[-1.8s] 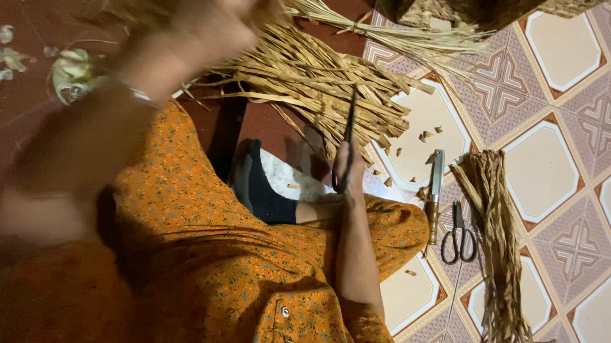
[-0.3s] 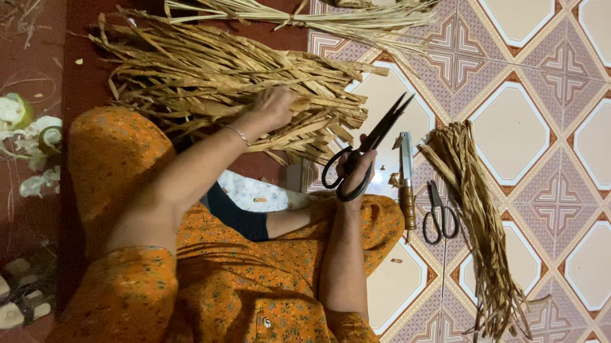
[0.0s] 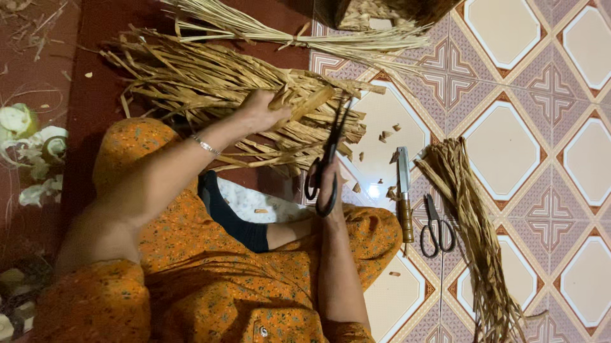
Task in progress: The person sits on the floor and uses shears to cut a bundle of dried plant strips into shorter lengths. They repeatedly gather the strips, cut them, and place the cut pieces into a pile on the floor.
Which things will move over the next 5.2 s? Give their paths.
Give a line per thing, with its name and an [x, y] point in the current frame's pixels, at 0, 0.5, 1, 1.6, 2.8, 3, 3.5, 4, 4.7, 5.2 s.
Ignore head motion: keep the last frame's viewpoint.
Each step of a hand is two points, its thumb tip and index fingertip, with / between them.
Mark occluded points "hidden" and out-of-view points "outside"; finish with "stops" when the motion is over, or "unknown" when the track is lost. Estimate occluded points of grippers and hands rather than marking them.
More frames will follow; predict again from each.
large black shears: [329, 154] [328, 159] [322, 159] [417, 178] [333, 158] [334, 158] [364, 160] [398, 170] [345, 155] [336, 157]
thick bunch of dried strips: [286, 105] [293, 127] [302, 123] [310, 126] [309, 123] [310, 123] [316, 118] [310, 143] [315, 123] [316, 120]
left hand: [291, 113]/[277, 118] [298, 138]/[289, 136] [319, 129]/[313, 129] [321, 134]/[320, 126] [322, 133]/[315, 130] [324, 132]/[319, 128] [328, 127]/[317, 128] [320, 149]/[324, 150] [326, 139]/[313, 135] [331, 130]/[326, 126]
right hand: [335, 165]/[324, 146] [328, 168]/[326, 150] [314, 171]/[323, 154] [424, 187]/[414, 164] [333, 167]/[329, 151] [333, 165]/[328, 150] [363, 164]/[352, 155] [405, 174]/[395, 158] [345, 164]/[342, 149] [333, 166]/[340, 149]

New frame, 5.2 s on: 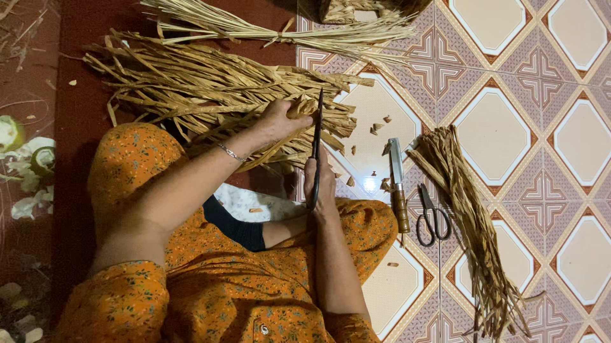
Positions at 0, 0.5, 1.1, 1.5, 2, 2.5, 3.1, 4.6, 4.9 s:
large black shears: [316, 150] [377, 163] [386, 164] [328, 153] [316, 152] [357, 160] [354, 157] [332, 153] [314, 153]
thick bunch of dried strips: [294, 112] [282, 100] [293, 151] [292, 111] [295, 117] [243, 81] [279, 94] [277, 124] [271, 109]
left hand: [310, 122]/[304, 118] [296, 104]/[292, 105] [303, 155]/[307, 156] [308, 125]/[298, 120] [309, 131]/[302, 128] [269, 65]/[264, 68] [283, 97]/[291, 87] [291, 138]/[283, 131] [286, 127]/[275, 121]
right hand: [313, 158]/[320, 141] [389, 167]/[369, 161] [395, 166]/[383, 155] [329, 158]/[319, 150] [316, 159]/[309, 148] [369, 162]/[351, 151] [364, 159]/[346, 148] [332, 158]/[326, 143] [305, 157]/[318, 148]

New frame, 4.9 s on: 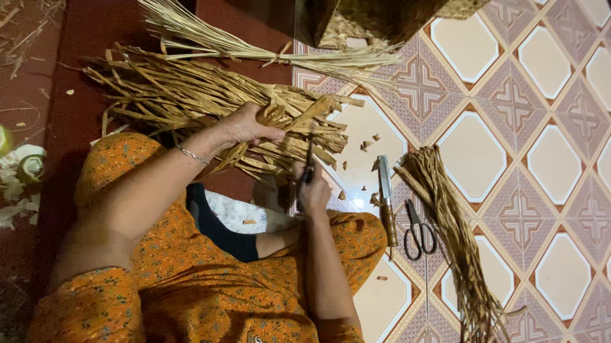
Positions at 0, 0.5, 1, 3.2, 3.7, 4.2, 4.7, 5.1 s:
large black shears: [308, 164] [280, 172] [275, 179] stops
thick bunch of dried strips: [269, 121] [254, 122] [243, 113] [175, 121] [176, 127] [193, 112] [285, 143] [353, 140]
left hand: [283, 138]/[272, 132] [270, 141]/[261, 134] [269, 124]/[257, 115] [191, 93]/[190, 80] [198, 94]/[195, 80] [227, 92]/[224, 88] [294, 179]/[302, 94] [254, 152]/[255, 143]
right hand: [299, 168]/[312, 160] [279, 166]/[292, 160] [276, 118]/[274, 121] unknown

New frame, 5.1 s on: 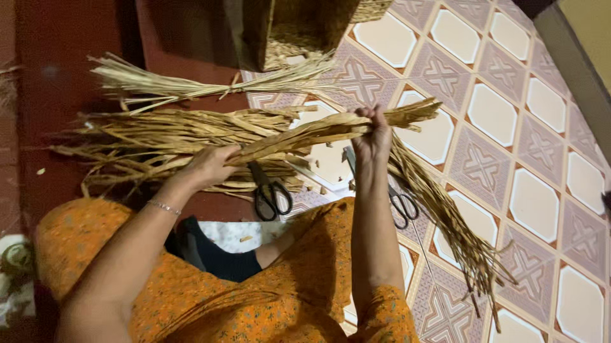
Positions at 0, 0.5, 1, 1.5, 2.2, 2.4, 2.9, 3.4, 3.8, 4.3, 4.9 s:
large black shears: [264, 188] [264, 188] [264, 188] [264, 188] [264, 188] [262, 177] [290, 175] [316, 155] [312, 157] [281, 170] [270, 174]
thick bunch of dried strips: [320, 131] [456, 144] outside [430, 198] hidden hidden hidden hidden hidden hidden hidden
thin bunch of dried strips: hidden hidden hidden hidden hidden hidden hidden hidden [249, 154] [262, 142] [253, 153]
left hand: [239, 168]/[238, 160] [197, 143]/[195, 144] [207, 168]/[204, 165] [213, 172]/[210, 168] [240, 158]/[240, 148] [236, 164]/[237, 144] [234, 189]/[228, 164] [234, 185]/[218, 170] [262, 154]/[254, 154] [266, 141]/[266, 138] [257, 152]/[257, 160]
right hand: [384, 103]/[377, 105] [531, 137]/[519, 140] outside [404, 166]/[406, 151] [305, 169]/[311, 161] [264, 202]/[273, 185] [285, 180]/[293, 173] [314, 156]/[305, 158] [312, 158]/[303, 161] [277, 179]/[277, 170] [264, 190]/[273, 171]

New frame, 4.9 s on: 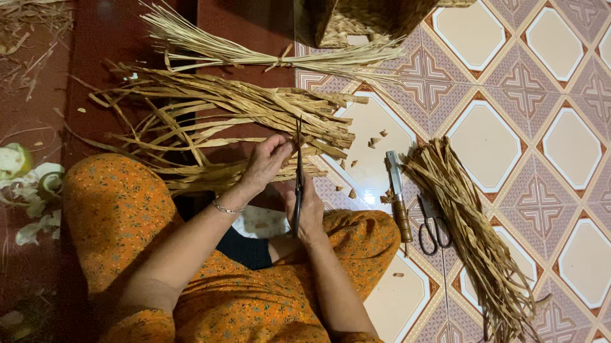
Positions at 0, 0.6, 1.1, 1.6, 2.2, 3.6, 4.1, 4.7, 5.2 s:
large black shears: [299, 177] [308, 179] [347, 175] [312, 175] [310, 178] [364, 180] [351, 177] [311, 177] [311, 178]
thin bunch of dried strips: [286, 145] [287, 153] [273, 146] [284, 139] [292, 146] [276, 132] [289, 150] [292, 143] [294, 149]
left hand: [290, 145]/[289, 153] [288, 142]/[290, 146] [277, 149]/[278, 150] [288, 140]/[285, 141] [303, 149]/[294, 157] [282, 137]/[282, 132] [300, 156]/[296, 157] [304, 151]/[302, 148] [306, 156]/[303, 155]
right hand: [289, 190]/[303, 170] [301, 185]/[307, 175] [353, 177]/[336, 170] [308, 180]/[304, 180] [305, 188]/[308, 173] [365, 184]/[351, 171] [348, 182]/[337, 176] [309, 189]/[308, 170] [305, 189]/[308, 176]

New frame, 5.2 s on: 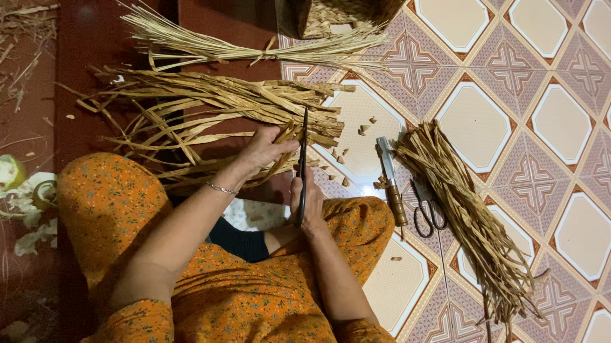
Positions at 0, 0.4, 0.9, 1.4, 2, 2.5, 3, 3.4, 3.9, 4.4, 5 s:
large black shears: [303, 166] [331, 163] [349, 164] [337, 160] [306, 164] [301, 166] [298, 165] [299, 166] [301, 164] [370, 171] [326, 162]
thin bunch of dried strips: [284, 138] [269, 118] [275, 164] [281, 138] [277, 134] [278, 129] [277, 131] [279, 133] [281, 138] [284, 142] [285, 135]
left hand: [296, 145]/[294, 145] [278, 120]/[283, 113] [285, 160]/[292, 152] [288, 140]/[277, 139] [290, 142]/[286, 137] [292, 136]/[287, 137] [291, 136]/[286, 138] [292, 139]/[288, 138] [295, 144]/[293, 140] [292, 147]/[294, 131] [299, 135]/[292, 135]
right hand: [297, 177]/[300, 165] [330, 168]/[317, 162] [351, 169]/[337, 160] [336, 165]/[324, 166] [305, 174]/[296, 162] [307, 178]/[291, 161] [297, 178]/[296, 159] [293, 178]/[296, 171] [298, 175]/[298, 164] [382, 176]/[361, 162] [328, 163]/[316, 171]

